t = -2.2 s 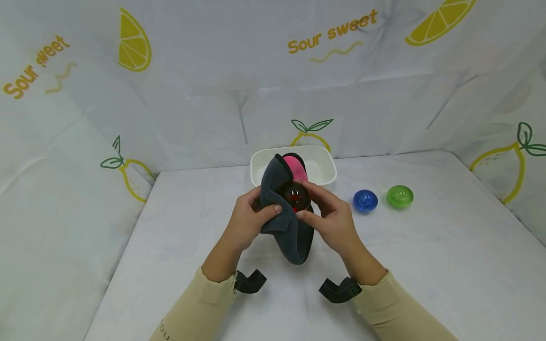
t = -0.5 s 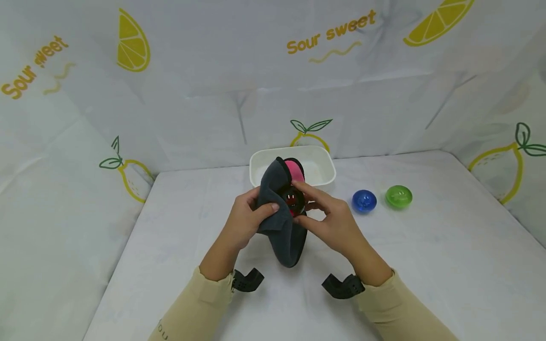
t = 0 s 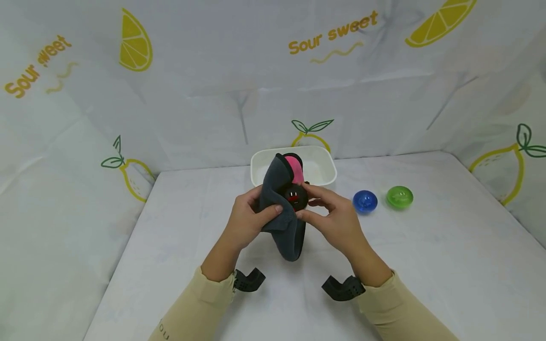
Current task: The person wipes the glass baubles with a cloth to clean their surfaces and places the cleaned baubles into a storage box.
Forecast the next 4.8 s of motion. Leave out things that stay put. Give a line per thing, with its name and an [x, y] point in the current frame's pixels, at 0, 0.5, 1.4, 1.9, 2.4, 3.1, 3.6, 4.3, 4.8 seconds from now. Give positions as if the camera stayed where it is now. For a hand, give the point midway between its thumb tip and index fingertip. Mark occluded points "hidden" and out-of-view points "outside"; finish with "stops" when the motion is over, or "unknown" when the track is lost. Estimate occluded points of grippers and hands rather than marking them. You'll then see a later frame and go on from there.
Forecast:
red glass bauble: [296, 197] [299, 197] [303, 207] [304, 205] [298, 198] [299, 202] [300, 203] [303, 200] [299, 201]
left hand: [288, 199] [291, 200] [296, 207] [296, 202] [289, 197] [293, 199] [294, 201] [296, 200] [288, 202]

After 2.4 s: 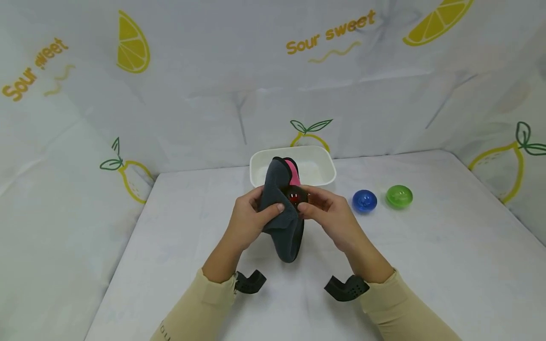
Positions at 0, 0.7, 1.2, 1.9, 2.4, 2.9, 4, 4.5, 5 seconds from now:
grey and pink cloth: [281, 205] [282, 207] [283, 208] [284, 205] [277, 205] [262, 198] [237, 223] stops
red glass bauble: [297, 198] [298, 202] [299, 203] [302, 200] [296, 201] [290, 197] [294, 177] [293, 178] [290, 181]
left hand: [288, 198] [292, 199] [293, 201] [295, 201] [287, 202] [267, 195] [244, 229] stops
right hand: [304, 197] [302, 205] [303, 206] [310, 196] [306, 195] [302, 191] [301, 175] [301, 172] [342, 163]

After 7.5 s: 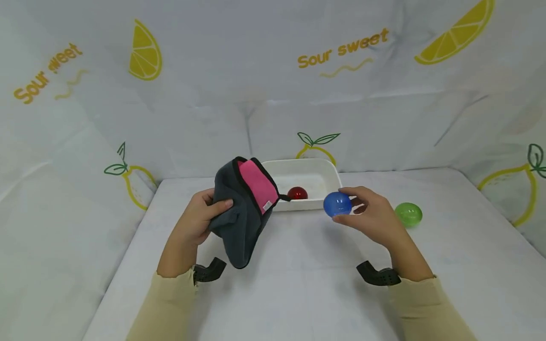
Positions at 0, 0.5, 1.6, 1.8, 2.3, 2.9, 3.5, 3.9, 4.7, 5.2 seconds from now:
grey and pink cloth: [244, 207] [280, 188] [287, 192] [287, 195] [290, 196] [295, 195] [290, 194] [288, 193] [287, 199] [288, 200]
blue glass bauble: [338, 206] [305, 194] [302, 190] [304, 192] [307, 194] [312, 191] [308, 190] [307, 191] [304, 194] [308, 195]
left hand: [240, 201] [280, 182] [296, 188] [297, 190] [301, 193] [306, 193] [301, 192] [298, 191] [298, 196] [300, 199]
right hand: [343, 205] [311, 196] [312, 194] [312, 195] [314, 194] [318, 192] [314, 191] stops

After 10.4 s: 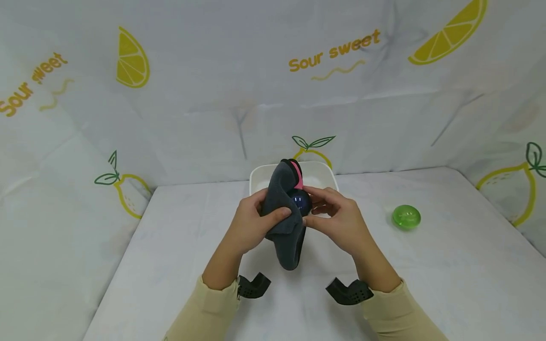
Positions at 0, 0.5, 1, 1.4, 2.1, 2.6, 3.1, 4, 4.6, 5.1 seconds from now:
grey and pink cloth: [283, 211] [284, 205] [284, 202] [284, 203] [285, 202] [283, 199] [283, 203] [286, 218] [284, 211] [285, 224]

